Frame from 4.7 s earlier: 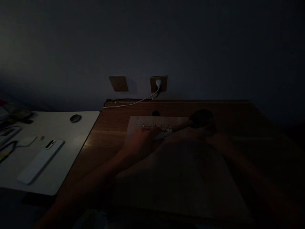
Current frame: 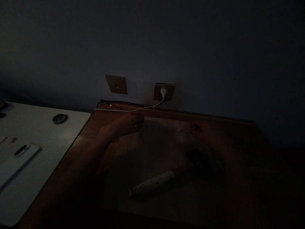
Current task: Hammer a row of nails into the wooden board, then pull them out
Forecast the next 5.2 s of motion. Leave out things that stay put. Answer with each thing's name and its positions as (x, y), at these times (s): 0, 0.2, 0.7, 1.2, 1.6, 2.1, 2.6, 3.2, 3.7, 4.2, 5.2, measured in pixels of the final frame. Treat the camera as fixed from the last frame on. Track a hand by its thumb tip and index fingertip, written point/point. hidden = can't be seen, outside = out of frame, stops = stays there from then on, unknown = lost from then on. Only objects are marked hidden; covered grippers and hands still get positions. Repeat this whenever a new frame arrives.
left hand: (138, 126)/(140, 127) (139, 125)/(140, 127) (139, 125)/(141, 128) (140, 125)/(140, 128) (139, 124)/(140, 128) (142, 123)/(142, 124) (145, 124)/(148, 126) (145, 125)/(147, 128) (147, 125)/(147, 127) (147, 112)/(147, 114) (152, 128)/(152, 128)
right hand: (189, 129)/(189, 131) (188, 130)/(189, 131) (188, 132)/(188, 130) (188, 132)/(184, 129) (184, 132)/(180, 130) (184, 130)/(182, 129) (183, 130)/(179, 131) (179, 130)/(179, 133) (182, 130)/(178, 131) (179, 135)/(177, 134) (172, 130)/(174, 132)

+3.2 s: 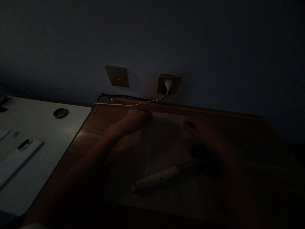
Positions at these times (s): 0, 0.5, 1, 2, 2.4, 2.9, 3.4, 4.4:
left hand: (147, 120)/(150, 123) (150, 120)/(150, 122) (150, 107)/(150, 109) (154, 123)/(155, 123) (157, 121)/(154, 125) (154, 112)/(154, 118) (160, 123)/(162, 123) unknown
right hand: (183, 126)/(183, 129) (186, 125)/(181, 127) (183, 131)/(180, 129) (176, 126)/(177, 128) (178, 126)/(176, 127) (195, 112)/(196, 112) (171, 126)/(172, 125) (156, 133)/(151, 129)

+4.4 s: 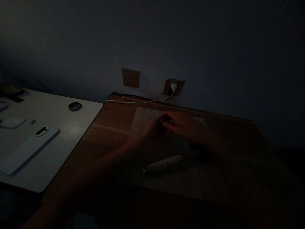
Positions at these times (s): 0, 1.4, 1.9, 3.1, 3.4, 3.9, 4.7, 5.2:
square wooden board: (171, 149) (171, 149) (171, 149) (171, 149) (171, 149) (165, 157) (114, 150) (121, 152)
bunch of small metal nails: hidden (155, 137) (158, 140) (162, 136) stops
right hand: (165, 123)/(160, 121) (162, 134)/(158, 132) (188, 138)/(185, 136) (224, 159)/(223, 157) (222, 169)/(221, 167) (220, 179)/(217, 178) (155, 169)/(156, 168) (165, 168)/(165, 168)

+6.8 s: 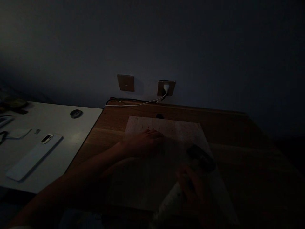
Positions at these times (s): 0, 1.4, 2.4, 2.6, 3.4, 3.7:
black-headed mallet with wooden handle: (186, 179) (209, 165) (207, 156) (207, 154) (232, 125) (211, 139)
left hand: (159, 149)/(164, 145) (171, 151)/(174, 150) (187, 129)/(190, 128) (185, 125)/(189, 121) (185, 126)/(187, 125) (184, 126)/(188, 125)
right hand: (178, 173)/(176, 176) (200, 163)/(204, 154) unknown

